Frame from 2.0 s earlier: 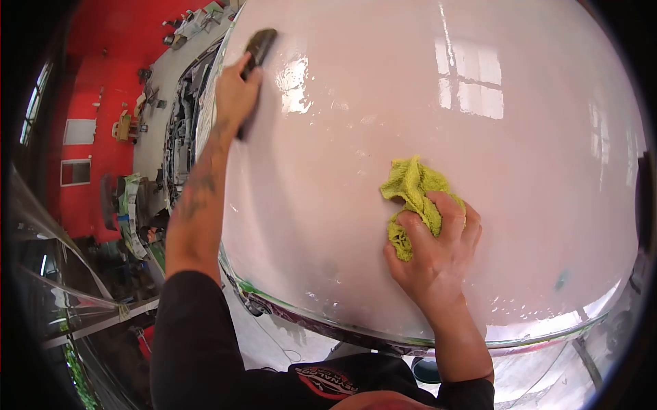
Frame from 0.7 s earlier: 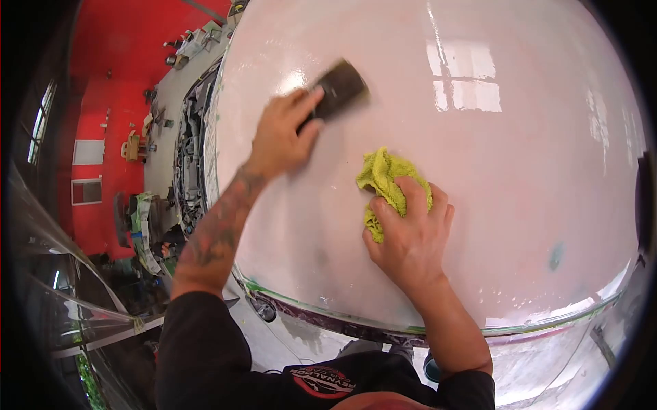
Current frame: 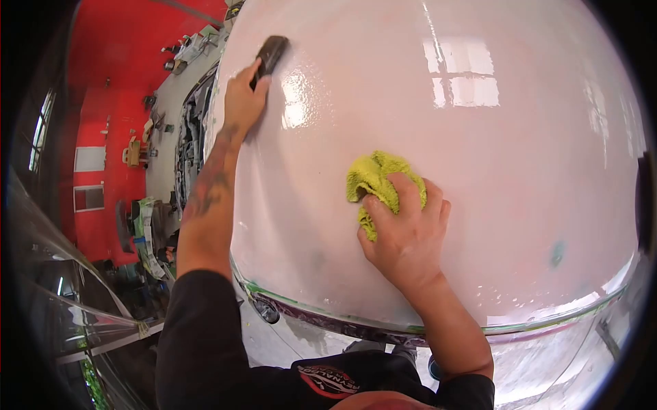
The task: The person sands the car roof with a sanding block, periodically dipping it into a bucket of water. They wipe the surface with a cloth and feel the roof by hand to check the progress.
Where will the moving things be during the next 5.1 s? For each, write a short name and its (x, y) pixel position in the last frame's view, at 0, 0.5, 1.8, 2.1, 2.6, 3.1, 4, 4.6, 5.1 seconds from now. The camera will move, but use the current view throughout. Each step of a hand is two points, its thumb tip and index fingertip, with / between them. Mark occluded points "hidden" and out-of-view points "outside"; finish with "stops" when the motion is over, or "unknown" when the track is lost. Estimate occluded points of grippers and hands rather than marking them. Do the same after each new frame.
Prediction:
black sanding block: (257, 77) (256, 61) (236, 111) (246, 156) (244, 191) (242, 217) (283, 243) (298, 251) (331, 263)
yellow-green cloth: (383, 190) (383, 187) (383, 190) (383, 189) (382, 189) (382, 188) (382, 189) (383, 188) (434, 177)
left hand: (270, 90)/(263, 68) (270, 65)/(262, 48) (243, 114)/(234, 97) (250, 149)/(240, 126) (247, 186)/(235, 164) (246, 215)/(231, 194) (279, 245)/(268, 219) (299, 260)/(297, 234) (328, 265)/(336, 239)
right hand: (372, 224)/(370, 201) (371, 224)/(369, 203) (372, 223)/(371, 202) (371, 225)/(370, 203) (371, 224)/(371, 202) (374, 223)/(370, 201) (372, 222)/(371, 200) (369, 223)/(370, 200) (401, 204)/(416, 187)

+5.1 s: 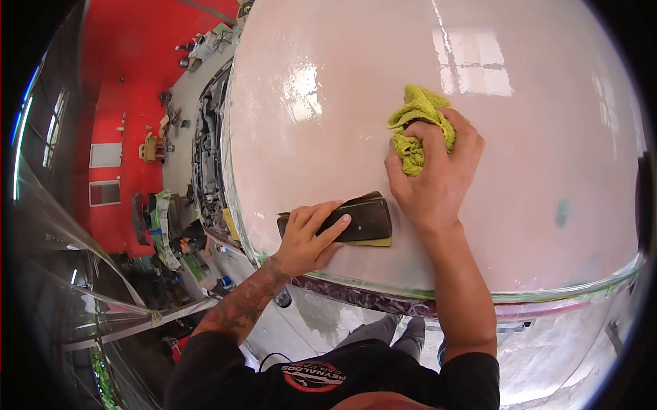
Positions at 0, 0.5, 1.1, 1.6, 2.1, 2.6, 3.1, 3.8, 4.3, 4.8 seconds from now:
black sanding block: (335, 221) (354, 190) (359, 126) (355, 104) (361, 101) (351, 68) (327, 64) (253, 64) (256, 90) (303, 135)
yellow-green cloth: (421, 126) (440, 124) (427, 127) (420, 129) (417, 132) (414, 133) (414, 135) (413, 134) (409, 131) (409, 129)
left hand: (332, 225)/(339, 196) (352, 191)/(365, 160) (356, 144)/(367, 109) (350, 117)/(359, 87) (357, 115)/(374, 84) (342, 77)/(349, 48) (322, 72)/(323, 46) (258, 59)/(249, 51) (257, 83)/(248, 72) (297, 148)/(293, 122)
right hand: (394, 153)/(403, 133) (407, 145)/(424, 133) (398, 152)/(411, 134) (393, 156)/(404, 138) (387, 163)/(397, 142) (393, 161)/(398, 145) (392, 164)/(395, 144) (391, 159)/(392, 141) stops

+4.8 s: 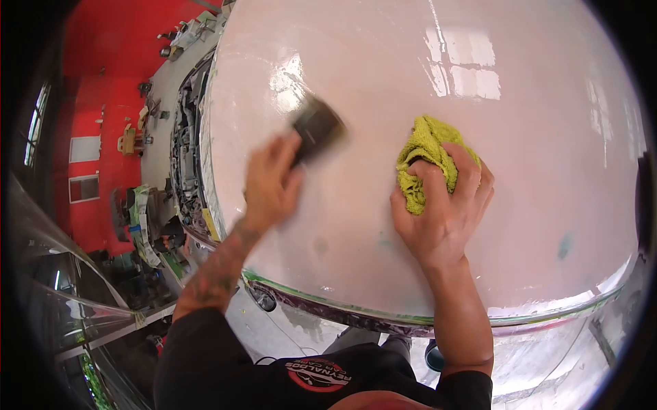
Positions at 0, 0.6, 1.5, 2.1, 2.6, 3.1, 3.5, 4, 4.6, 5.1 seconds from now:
black sanding block: (298, 149) (312, 235) (280, 185) (361, 256) (373, 181) (421, 129) (389, 17) (368, 29) (372, 128) (344, 185)
yellow-green cloth: (431, 159) (435, 161) (439, 166) (474, 182) (466, 180) (438, 176) (424, 180) (424, 179) (428, 177) (431, 181)
left hand: (290, 163)/(287, 133) (308, 235)/(314, 209) (283, 197)/(276, 169) (348, 249)/(373, 230) (374, 180)/(396, 152) (395, 132)/(423, 102) (398, 33)/(403, 4) (367, 40)/(376, 10) (361, 140)/(392, 112) (338, 189)/(360, 157)
right hand: (409, 188)/(414, 169) (409, 186)/(419, 171) (406, 192)/(420, 179) (422, 204)/(449, 203) (424, 209)/(448, 209) (404, 214)/(421, 205) (393, 222)/(408, 210) (394, 222)/(407, 207) (397, 215)/(410, 205) (399, 215)/(411, 210)

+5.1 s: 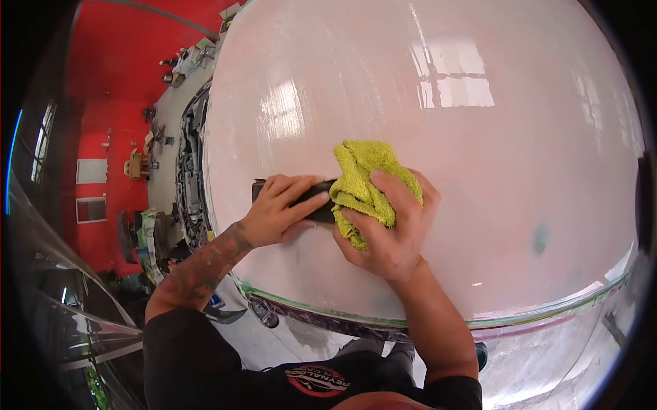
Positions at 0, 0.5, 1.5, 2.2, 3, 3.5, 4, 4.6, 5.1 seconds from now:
black sanding block: (313, 200) (295, 158) (233, 82) (217, 106) (277, 271) (318, 295) (359, 296) (451, 269) (465, 310)
yellow-green cloth: (373, 189) (374, 187) (370, 190) (364, 194) (357, 187) (442, 195) (551, 284) (552, 286) (562, 296)
left hand: (309, 203)/(323, 174) (295, 173)/(298, 143) (241, 89)/(238, 72) (224, 110)/(214, 98) (277, 274)/(267, 251) (319, 295)/(323, 281) (365, 297)/(383, 283) (446, 285)/(473, 271) (456, 318)/(484, 319)
right hand: (349, 220)/(352, 214) (352, 219)/(348, 210) (356, 216)/(345, 206) (355, 220)/(344, 210) (347, 205)/(349, 185) (428, 213)/(438, 194) (533, 291)/(553, 281) (534, 291)/(554, 280) (553, 293)/(571, 285)

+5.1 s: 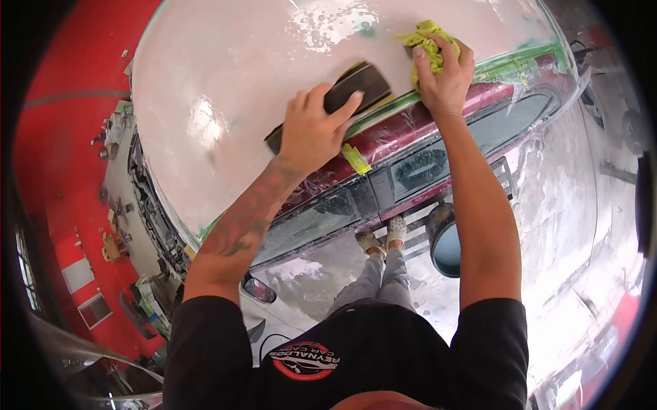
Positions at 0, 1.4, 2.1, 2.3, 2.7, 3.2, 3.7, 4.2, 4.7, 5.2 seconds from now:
black sanding block: (331, 108) (382, 84) (315, 118) (300, 79) (330, 93) (327, 34) (282, 17) (239, 45) (212, 77) (241, 74)
yellow-green cloth: (431, 49) (456, 56) (452, 51) (449, 51) (448, 49) (446, 48) (446, 49) (444, 47) stops
left hand: (338, 125)/(352, 103) (387, 106)/(407, 85) (320, 121)/(333, 99) (306, 95)/(317, 73) (339, 99)/(352, 76) (343, 45)/(354, 24) (307, 26)/(310, 7) (254, 57)/(251, 35) (222, 88)/(218, 67) (250, 89)/(245, 63)
right hand: (415, 51)/(429, 36) (454, 52)/(470, 41) (441, 46)/(455, 37) (438, 45)/(452, 35) (436, 46)/(448, 36) (438, 45)/(450, 36) (437, 46)/(448, 35) stops

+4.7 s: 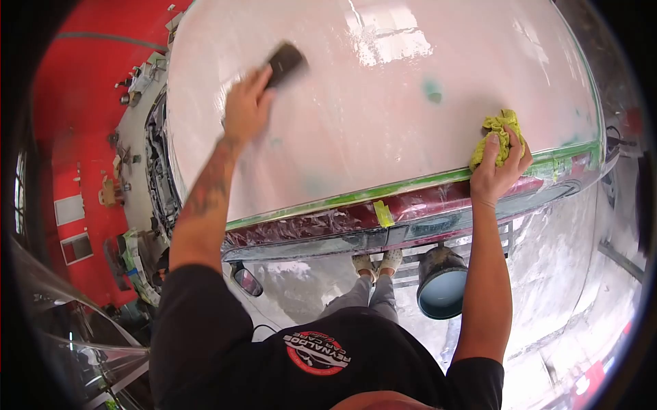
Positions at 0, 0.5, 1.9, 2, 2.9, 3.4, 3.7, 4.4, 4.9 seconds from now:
black sanding block: (263, 84) (296, 94) (380, 122) (360, 80) (331, 33) outside (391, 5) outside outside
left hand: (271, 99)/(272, 76) (301, 112)/(304, 85) (384, 123)/(403, 99) (364, 88)/(380, 65) (338, 40)/(343, 16) outside (396, 20)/(408, 2) outside (351, 1)/outside

